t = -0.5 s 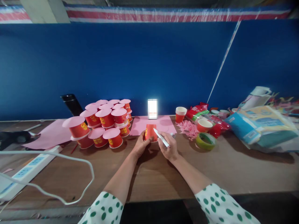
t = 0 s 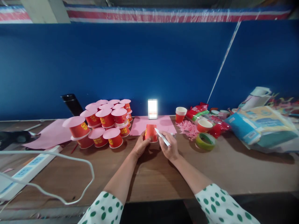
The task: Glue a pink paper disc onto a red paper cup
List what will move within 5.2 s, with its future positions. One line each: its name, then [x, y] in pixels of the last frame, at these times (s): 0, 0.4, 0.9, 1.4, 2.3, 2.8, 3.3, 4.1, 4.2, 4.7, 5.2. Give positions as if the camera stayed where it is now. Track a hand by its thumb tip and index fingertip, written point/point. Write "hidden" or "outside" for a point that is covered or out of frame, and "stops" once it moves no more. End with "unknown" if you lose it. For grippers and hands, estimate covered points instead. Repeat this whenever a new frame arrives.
left hand: [152, 138]/[151, 130] [151, 138]/[152, 130] [147, 135]/[150, 130] [148, 135]/[150, 131] [150, 136]/[152, 132] [150, 136]/[152, 131] [149, 136]/[152, 131] [147, 134]/[150, 131] [148, 134]/[151, 132] [143, 133]/[146, 131] [144, 133]/[148, 132]

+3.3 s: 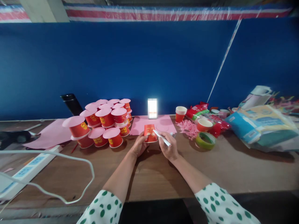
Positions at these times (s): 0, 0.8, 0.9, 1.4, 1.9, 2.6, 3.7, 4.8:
left hand: [149, 136]/[152, 131] [147, 134]/[150, 131] [147, 134]/[151, 131] [143, 132]/[146, 131] stops

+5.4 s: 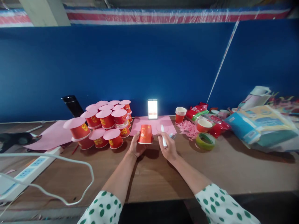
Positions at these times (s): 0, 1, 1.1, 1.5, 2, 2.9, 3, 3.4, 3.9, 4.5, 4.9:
red paper cup: [146, 134] [147, 134] [145, 134] [144, 134] [138, 137] [134, 137] stops
white marker pen: [164, 136] [166, 124] [166, 124] [167, 126] [178, 125] [180, 127] [180, 127] [182, 129] [181, 127] [170, 125] [159, 134]
left hand: [141, 131]/[149, 131] [147, 132]/[146, 130] [148, 133]/[144, 129] [148, 136]/[142, 128] [141, 139]/[132, 132] [153, 153]/[147, 137] [159, 154]/[156, 140] [169, 146]/[170, 136] [163, 146]/[165, 138] [162, 140]/[162, 135] [158, 136]/[160, 134]
right hand: [160, 138]/[157, 135] [163, 129]/[160, 124] [165, 131]/[161, 126] [168, 134]/[162, 130] [179, 132]/[173, 127] [184, 133]/[179, 127] [184, 132]/[179, 127] [186, 132]/[184, 130] [183, 128]/[185, 124] [171, 129]/[171, 129] [160, 139]/[159, 137]

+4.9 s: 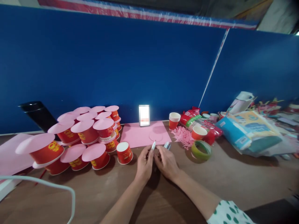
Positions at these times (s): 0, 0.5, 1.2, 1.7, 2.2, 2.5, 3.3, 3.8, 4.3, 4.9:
white marker pen: [153, 147] [154, 150] [157, 152] [157, 152] [156, 154] [156, 154] [168, 148] hidden hidden [183, 145]
white and blue glue stick: [167, 146] [167, 146] [167, 146] [167, 146] [167, 146] [167, 146] [167, 146] [167, 146] [165, 145] [161, 151]
black-handled scissors: [164, 161] [164, 161] [164, 161] [164, 161] [164, 161] [164, 161] [164, 161] [164, 161] [164, 161] [172, 152]
left hand: [153, 150]/[154, 146] [154, 152]/[156, 151] [157, 154]/[160, 152] [157, 154]/[159, 152] [158, 155]/[161, 152] [157, 155]/[161, 152] [156, 153]/[157, 149] [157, 156]/[159, 153] [165, 166]/[168, 162] [158, 157]/[159, 152]
right hand: [155, 154]/[154, 150] [165, 142]/[165, 140] [165, 142]/[166, 140] [164, 144]/[163, 140] [160, 146]/[160, 145] [159, 148]/[158, 147] [170, 137]/[169, 131] [171, 138]/[167, 137] [169, 145]/[168, 143] [161, 152]/[159, 156]

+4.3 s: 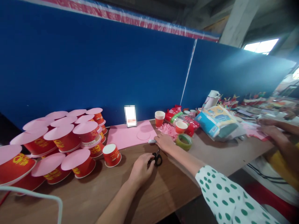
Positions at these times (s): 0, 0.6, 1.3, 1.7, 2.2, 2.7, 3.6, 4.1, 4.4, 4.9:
white and blue glue stick: [152, 142] [148, 145] [145, 139] [147, 140] [149, 141] [152, 142] [146, 148] [135, 150] [137, 151] [140, 153]
glue stick cap: hidden hidden [143, 150] [145, 151] hidden hidden hidden hidden [142, 167] [143, 173]
black-handled scissors: [157, 157] [158, 145] [159, 145] stops
left hand: [153, 161]/[156, 157] [146, 153]/[146, 149] [144, 151]/[143, 146] [146, 152]/[148, 149] [150, 154]/[152, 157] [152, 153]/[151, 159] [149, 163]/[151, 167] [144, 163]/[147, 173] [145, 165]/[147, 178] [142, 165]/[150, 176]
right hand: [156, 142]/[155, 140] [149, 148]/[147, 153] [147, 140]/[147, 141] [147, 142]/[147, 147] [148, 141]/[152, 150] [151, 139]/[153, 148] [148, 141]/[151, 152] [134, 148]/[140, 152] [148, 135]/[141, 140] [145, 142]/[141, 141]

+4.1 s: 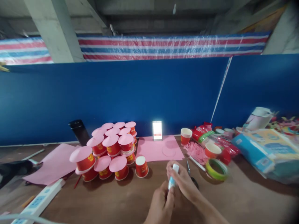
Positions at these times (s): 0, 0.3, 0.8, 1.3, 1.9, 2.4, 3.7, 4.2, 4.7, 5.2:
red paper cup: [142, 166] [142, 166] [142, 166] [142, 166] [142, 166] [142, 166] [142, 166] [143, 164] [159, 166] [159, 167]
white and blue glue stick: [173, 177] [174, 177] [174, 180] [179, 192] [185, 188] [189, 185] hidden [180, 176] [178, 162] [175, 155]
glue stick cap: hidden [171, 188] [173, 194] [178, 204] [173, 198] [170, 194] hidden hidden hidden hidden
black-handled scissors: [191, 176] [191, 176] [191, 176] [191, 176] [191, 176] hidden [196, 179] [196, 174] stops
left hand: [173, 184]/[175, 194] [174, 186]/[175, 200] [170, 185]/[179, 199] [186, 203]/[181, 218] unknown
right hand: [165, 167]/[170, 172] [178, 157]/[170, 160] [175, 164]/[170, 161] [174, 166]/[170, 167] unknown

